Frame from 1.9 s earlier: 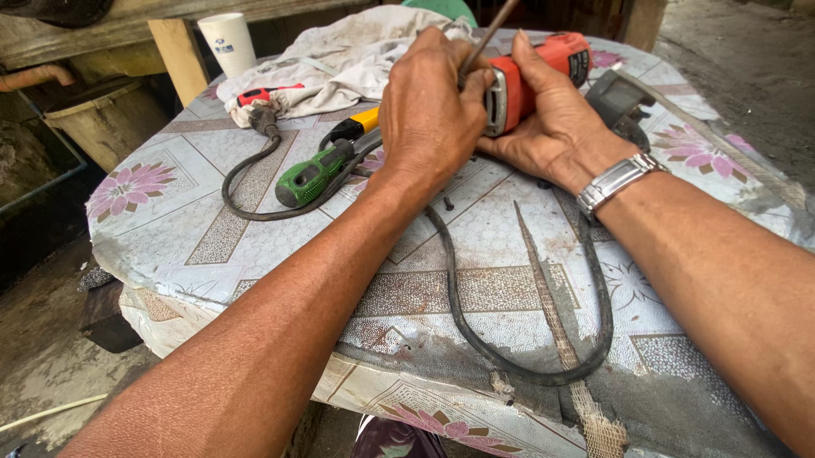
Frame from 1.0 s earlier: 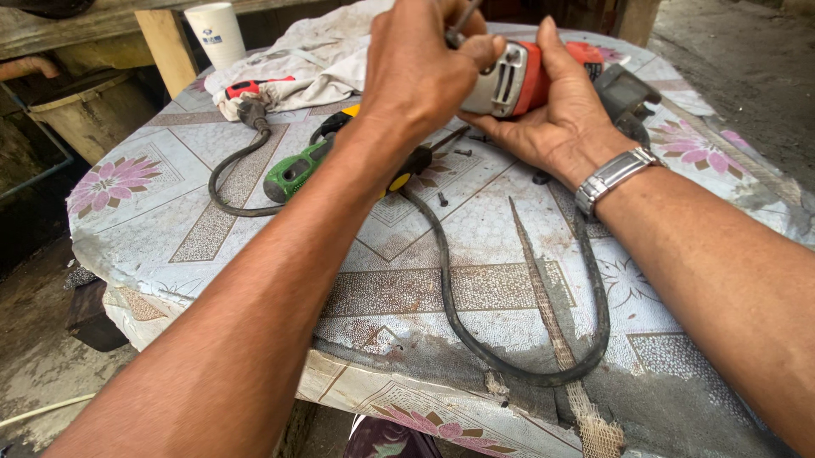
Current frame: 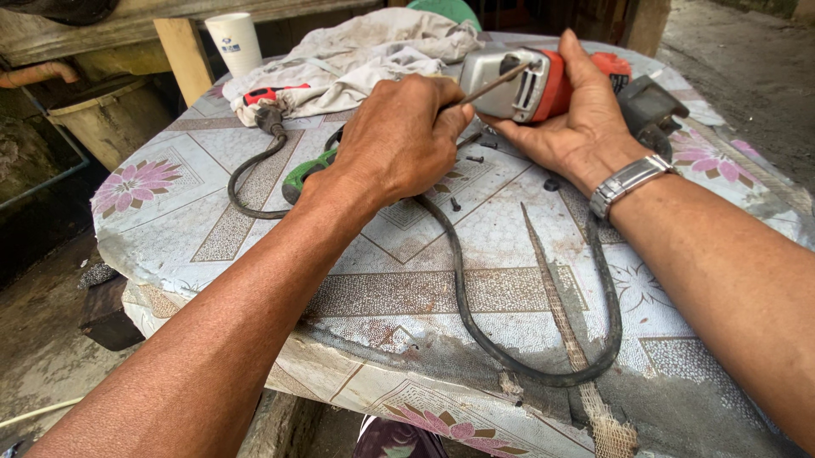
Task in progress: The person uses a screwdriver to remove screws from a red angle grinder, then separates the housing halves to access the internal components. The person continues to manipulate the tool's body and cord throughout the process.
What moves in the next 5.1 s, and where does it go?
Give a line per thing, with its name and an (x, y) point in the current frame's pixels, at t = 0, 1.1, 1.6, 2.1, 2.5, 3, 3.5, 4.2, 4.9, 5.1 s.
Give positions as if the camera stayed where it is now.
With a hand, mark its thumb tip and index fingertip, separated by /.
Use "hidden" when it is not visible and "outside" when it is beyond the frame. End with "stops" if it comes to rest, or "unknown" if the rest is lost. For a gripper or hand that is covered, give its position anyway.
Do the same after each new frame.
red angle grinder: (541, 85) (543, 91) (549, 97) stops
long screwdriver with dark handle: (456, 106) (464, 107) (480, 96) (460, 108) (483, 99) (490, 111) (471, 106) (470, 95) (484, 106) (488, 100)
left hand: (467, 114)/(465, 109) (467, 88)/(501, 121) (468, 112)/(473, 104) (461, 86)/(479, 126) (471, 115)/(467, 108) (484, 120)/(489, 135) (491, 85)/(504, 110) (493, 80)/(502, 104) (488, 93)/(493, 113) (481, 106)/(469, 100)
right hand: (571, 30)/(518, 57) (558, 54)/(517, 64) (557, 53)/(524, 63) (554, 56)/(516, 68) (555, 55)/(524, 64) (556, 56)/(516, 63) (558, 59)/(513, 74) (557, 52)/(520, 64) (549, 52)/(520, 63) (551, 51)/(527, 60)

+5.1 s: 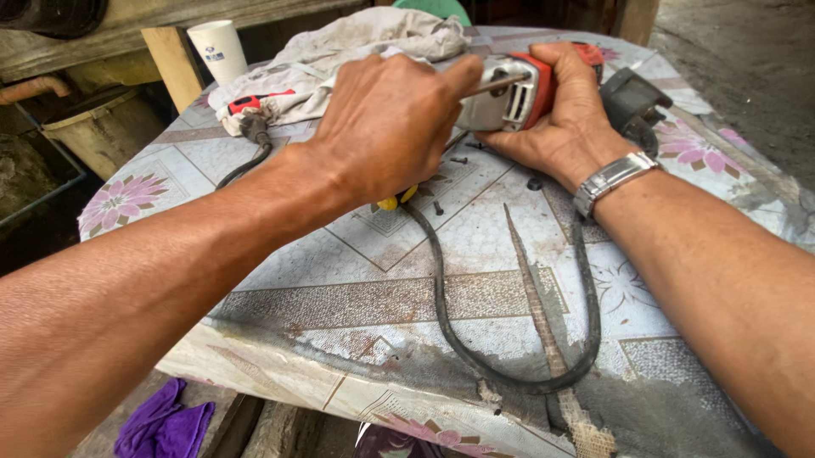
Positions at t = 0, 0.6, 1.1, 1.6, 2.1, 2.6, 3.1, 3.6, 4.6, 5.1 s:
long screwdriver with dark handle: (463, 95) (459, 96) (466, 98) (443, 99) (465, 96) (465, 99) (472, 102) (461, 101) (467, 104) (478, 96)
left hand: (456, 102)/(446, 96) (458, 98)/(449, 95) (463, 97)/(464, 114) (470, 81)/(470, 104) (461, 101)/(456, 117) (458, 107)/(445, 107) (466, 110)/(458, 125) (473, 100)/(474, 119) (472, 102)/(461, 112) (466, 109)/(450, 108)
right hand: (527, 42)/(505, 53) (529, 49)/(502, 59) (530, 48)/(502, 60) (528, 46)/(498, 60) (531, 48)/(500, 58) (524, 53)/(500, 63) (525, 47)/(499, 59) (526, 47)/(492, 62) (528, 54)/(502, 62) (529, 53)/(507, 62)

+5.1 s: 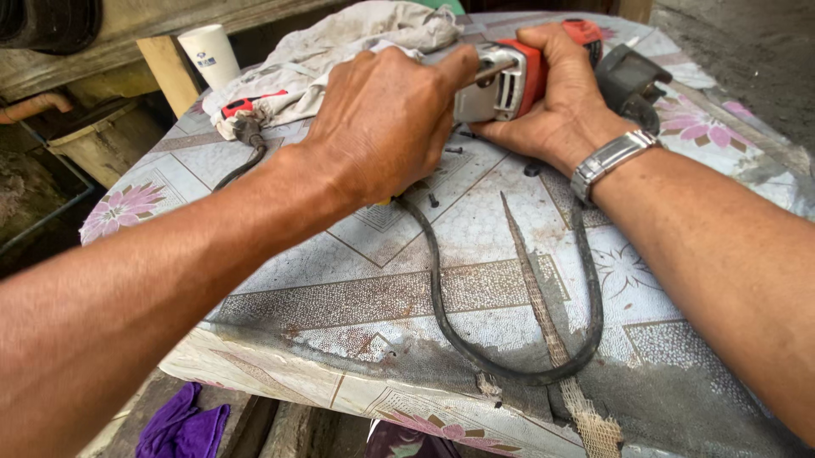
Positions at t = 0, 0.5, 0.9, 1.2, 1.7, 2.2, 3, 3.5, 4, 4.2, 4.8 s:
red angle grinder: (521, 79) (519, 76) (518, 75) (526, 62) (542, 42) (535, 43) (522, 60) (521, 52) (516, 37) (512, 42) (516, 46)
long screwdriver with dark handle: (463, 80) (452, 87) (405, 84) (380, 79) (390, 88) (341, 77) (393, 67) (398, 117) (387, 110) (382, 86) (447, 53)
yellow and black screwdriver: (386, 190) (386, 190) (386, 190) (386, 190) (374, 159) (322, 136) (295, 111) stops
left hand: (451, 95)/(435, 94) (462, 92)/(458, 97) (437, 90)/(428, 104) (409, 96)/(398, 107) (412, 127)/(383, 120) (360, 108)/(333, 90) (398, 99)/(409, 99) (412, 129)/(414, 137) (409, 120)/(411, 125) (419, 89)/(420, 92) (464, 65)/(460, 61)
right hand: (516, 31)/(495, 43) (513, 29)/(489, 42) (518, 31)/(497, 46) (551, 21)/(518, 30) (584, 10)/(544, 10) (570, 15)/(532, 15) (547, 29)/(506, 38) (549, 15)/(509, 27) outside/(501, 49) outside/(496, 37) outside/(490, 29)

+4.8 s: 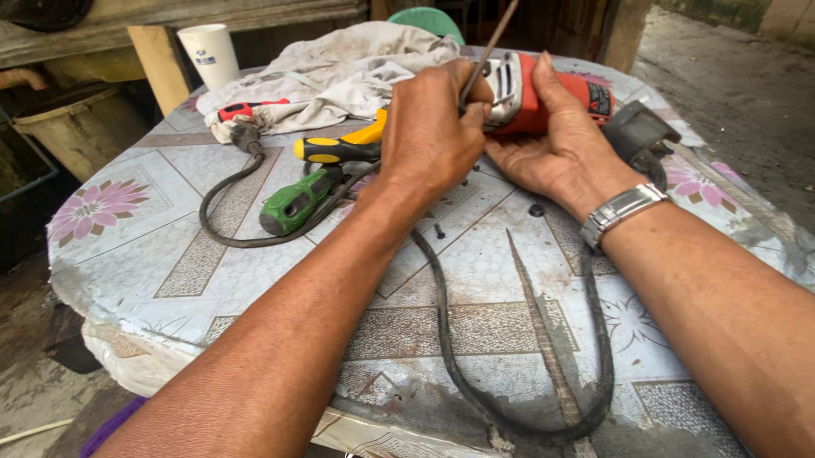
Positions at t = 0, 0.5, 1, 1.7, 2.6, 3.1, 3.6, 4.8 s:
red angle grinder: (527, 94) (518, 95) stops
long screwdriver with dark handle: (465, 94) (488, 86) (476, 86) (469, 99) (461, 110) (468, 102) stops
left hand: (479, 107)/(477, 103) (489, 112)/(482, 103) (486, 119)/(481, 112) (486, 118)/(466, 116) (479, 124)/(469, 119) (487, 121)/(476, 125) (489, 120)/(472, 121) (488, 119)/(475, 111)
right hand: (546, 52)/(503, 74) (531, 59)/(501, 72) (520, 62)/(501, 78) (517, 61)/(494, 77) (520, 62)/(493, 77) stops

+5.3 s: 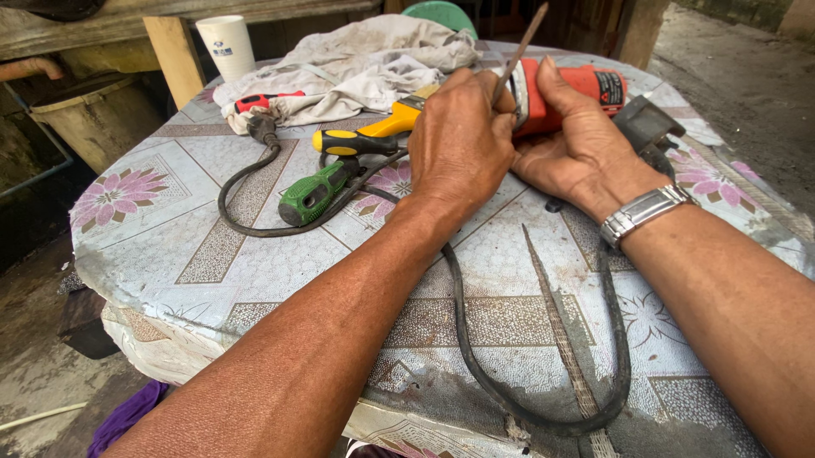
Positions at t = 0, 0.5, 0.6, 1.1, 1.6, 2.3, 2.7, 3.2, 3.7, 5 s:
red angle grinder: (535, 97) (534, 97) (534, 96) (532, 98) (536, 95) (531, 97) (530, 97) (532, 90) (540, 75) (509, 110)
long screwdriver with dark handle: (497, 94) (495, 97) (495, 97) (500, 93) (501, 93) (504, 91) (501, 88) (432, 118) (450, 121) (424, 156)
left hand: (512, 121)/(500, 116) (512, 122)/(501, 114) (517, 123)/(498, 112) (516, 121)/(497, 111) (515, 122)/(497, 113) (509, 114)/(495, 101) (510, 118)/(493, 104) (455, 131)/(448, 138) (464, 122)/(460, 130) (428, 156)/(434, 163)
right hand: (549, 61)/(525, 75) (552, 62)/(526, 73) (550, 58)/(522, 72) (549, 61)/(525, 73) (551, 61)/(524, 72) (546, 60)/(518, 72) (542, 60)/(521, 69) (553, 61)/(519, 80) (567, 43)/(535, 60) (536, 73)/(496, 93)

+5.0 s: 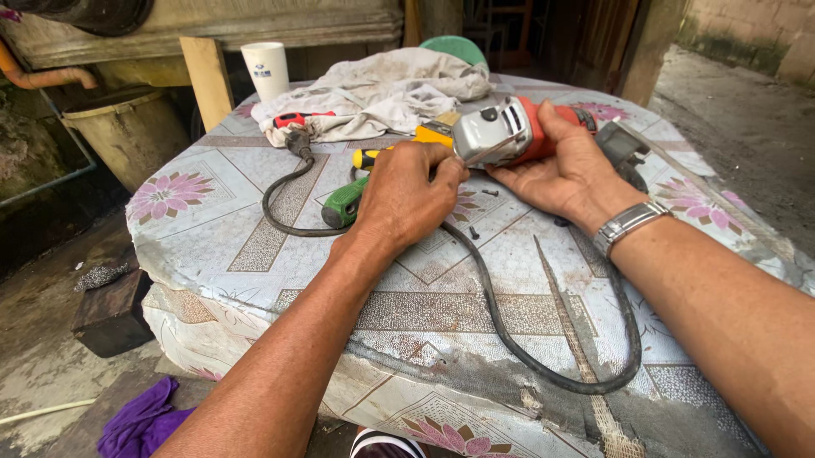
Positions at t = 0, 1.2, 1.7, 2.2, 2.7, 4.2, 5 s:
long screwdriver with dark handle: (451, 165) (450, 170) (447, 181) (442, 181) (446, 181) (460, 159) (454, 164)
left hand: (455, 166)/(459, 172) (459, 168)/(458, 180) (449, 164)/(465, 189) (445, 158)/(464, 184) (445, 158)/(464, 185) (465, 155)/(463, 174) (456, 144)/(460, 186)

